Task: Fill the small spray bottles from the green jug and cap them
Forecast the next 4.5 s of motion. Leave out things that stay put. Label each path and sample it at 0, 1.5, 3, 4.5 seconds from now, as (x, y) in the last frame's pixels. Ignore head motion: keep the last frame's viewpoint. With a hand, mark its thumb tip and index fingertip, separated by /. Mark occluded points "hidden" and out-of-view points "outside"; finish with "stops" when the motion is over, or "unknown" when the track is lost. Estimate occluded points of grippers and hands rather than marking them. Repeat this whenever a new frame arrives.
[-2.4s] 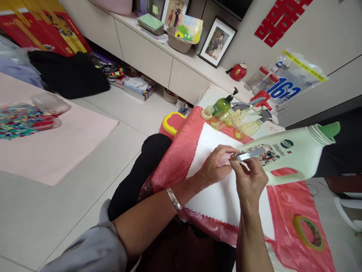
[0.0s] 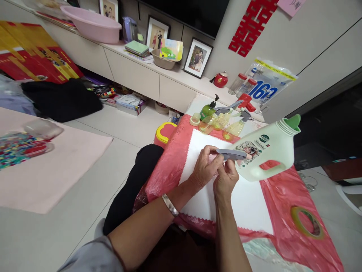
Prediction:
pink spray bottle: (212, 162) (210, 170) (215, 186) (266, 203)
grey and pink spray head: (231, 155) (230, 155) (239, 158) (332, 205)
left hand: (221, 157)/(218, 152) (214, 177)/(214, 155) (215, 188)/(224, 162) (212, 177)/(221, 175)
right hand: (217, 160)/(218, 159) (218, 160)/(217, 159) (235, 168)/(226, 158) (263, 211)/(273, 178)

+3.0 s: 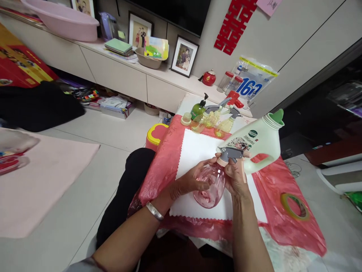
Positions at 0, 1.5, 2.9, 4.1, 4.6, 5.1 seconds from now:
pink spray bottle: (210, 185) (252, 195) (280, 144) stops
grey and pink spray head: (231, 155) (307, 190) (284, 138) stops
yellow spray bottle: (198, 125) (198, 125) (198, 125) hidden (201, 141) (199, 156)
grey and yellow spray head: (211, 110) (211, 110) (211, 110) hidden (218, 119) (213, 147)
left hand: (210, 187)/(217, 160) (207, 176)/(216, 173) (204, 172)/(210, 170) unknown
right hand: (228, 165)/(218, 155) (256, 204)/(263, 170) (299, 158)/(295, 157) (281, 180)/(278, 176) (292, 183)/(287, 179) (239, 179)/(233, 177)

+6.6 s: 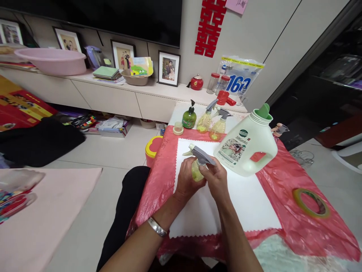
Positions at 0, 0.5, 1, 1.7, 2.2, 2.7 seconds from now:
grey and yellow spray head: (201, 155) (221, 146) (218, 146) (206, 157) stops
pale green jug: (248, 145) (248, 145) (248, 145) (248, 145) (247, 147) (254, 158)
right hand: (198, 167)/(201, 155) (216, 156)/(221, 149) (223, 151)/(224, 147) (277, 156)/(291, 147) (255, 155)/(260, 157) (273, 164)/(277, 162)

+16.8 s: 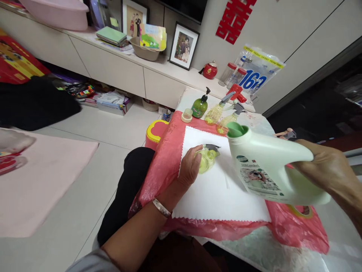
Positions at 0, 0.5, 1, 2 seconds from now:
pale green jug: (269, 165) hidden hidden (256, 140)
left hand: (199, 153)/(202, 148) (201, 155)/(201, 148) (201, 156)/(202, 148) (208, 161)/(197, 146)

